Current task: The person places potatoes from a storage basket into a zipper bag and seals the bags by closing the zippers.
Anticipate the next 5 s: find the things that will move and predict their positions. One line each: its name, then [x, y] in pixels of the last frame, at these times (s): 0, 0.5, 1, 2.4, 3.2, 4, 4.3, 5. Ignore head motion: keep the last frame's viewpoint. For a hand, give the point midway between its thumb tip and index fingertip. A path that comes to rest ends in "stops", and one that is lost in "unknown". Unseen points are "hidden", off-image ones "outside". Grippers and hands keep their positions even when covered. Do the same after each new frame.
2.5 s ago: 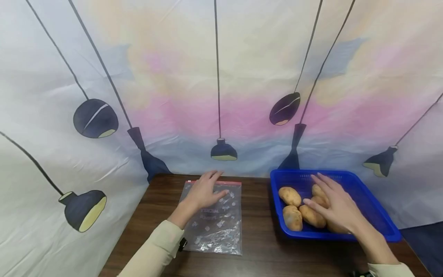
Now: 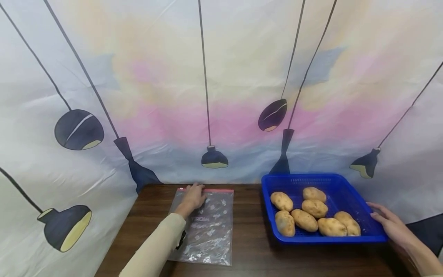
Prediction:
clear zipper bag with red seal: [202, 226] [193, 229] [195, 232] [232, 226] [247, 225] [243, 228] stops
left hand: [199, 191] [200, 197] [203, 198] [251, 196] [266, 198] [265, 202] stops
right hand: [364, 207] [365, 208] [366, 208] [365, 208] [364, 207] [357, 208] [356, 199] [282, 196]

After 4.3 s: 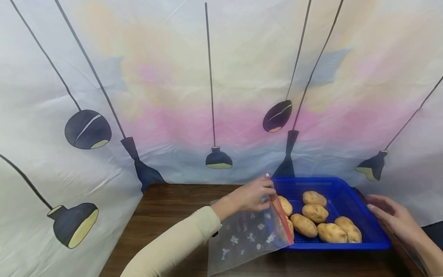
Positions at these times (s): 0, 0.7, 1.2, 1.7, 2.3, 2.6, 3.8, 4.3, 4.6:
clear zipper bag with red seal: [246, 229] [245, 229] [246, 229] [247, 229] [244, 228] [243, 226] [243, 222] stops
left hand: [267, 203] [267, 203] [268, 203] [267, 197] [266, 205] [266, 206] [243, 198] [234, 196] [235, 193]
right hand: [362, 202] [286, 197] [275, 205] [274, 206] [271, 205] [269, 205] [280, 206] stops

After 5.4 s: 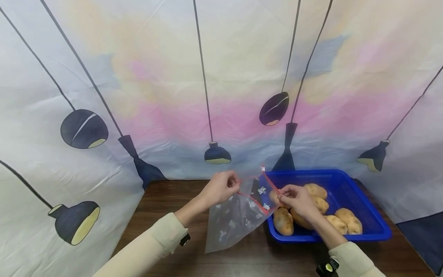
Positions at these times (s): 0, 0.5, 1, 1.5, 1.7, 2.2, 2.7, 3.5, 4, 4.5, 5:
clear zipper bag with red seal: [237, 211] [235, 211] [234, 211] [234, 211] [234, 207] [238, 201] [240, 204] [240, 215] stops
left hand: [233, 186] [235, 186] [239, 187] [240, 187] [239, 183] [233, 177] [237, 180] [237, 186] [238, 186] [242, 188] [243, 188]

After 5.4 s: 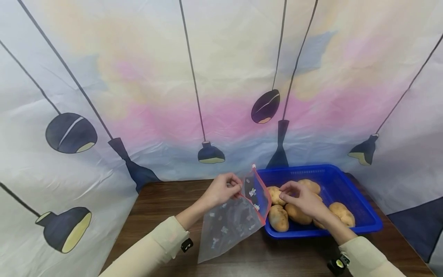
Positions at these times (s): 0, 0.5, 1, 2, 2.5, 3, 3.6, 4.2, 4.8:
oblong potato: [298, 214] [298, 214] [298, 214] [298, 214] [298, 214] [298, 213] [294, 200] [275, 189] [261, 190]
right hand: [275, 195] [286, 202] [290, 205] [290, 210] [289, 211] [291, 209] [288, 195] [272, 183] [256, 186]

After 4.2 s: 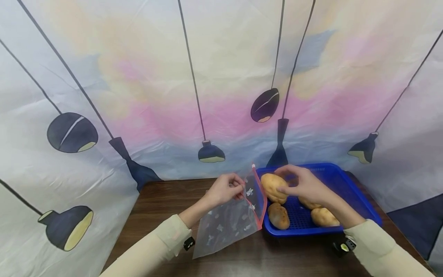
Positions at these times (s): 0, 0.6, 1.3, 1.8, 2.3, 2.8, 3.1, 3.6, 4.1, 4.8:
oblong potato: [275, 187] [260, 188] [258, 198] [257, 198] [245, 206] [244, 207] stops
potato with gray patch: [278, 216] [278, 216] [278, 216] [278, 216] [278, 216] [278, 216] [279, 216] [279, 217] [279, 216] [276, 189]
right hand: [271, 181] [256, 184] [261, 181] [272, 182] [275, 195] [273, 209] [273, 211] [273, 215] [274, 212] [273, 185]

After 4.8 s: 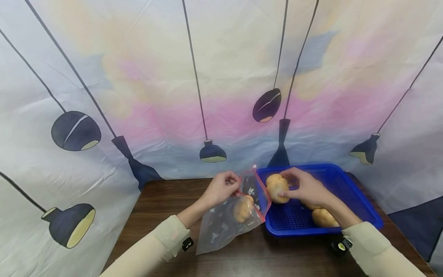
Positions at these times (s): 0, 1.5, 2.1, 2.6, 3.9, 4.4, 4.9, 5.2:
oblong potato: [243, 209] [236, 212] [231, 212] [227, 212] stops
potato with gray patch: [278, 189] [251, 195] [245, 203] [242, 202] stops
oval yellow potato: [276, 194] [276, 194] [276, 194] [276, 194] [275, 195] [276, 193] [276, 183] [276, 180]
right hand: [275, 185] [257, 178] [269, 181] [271, 186] [271, 194] [272, 192] [274, 183] [273, 180]

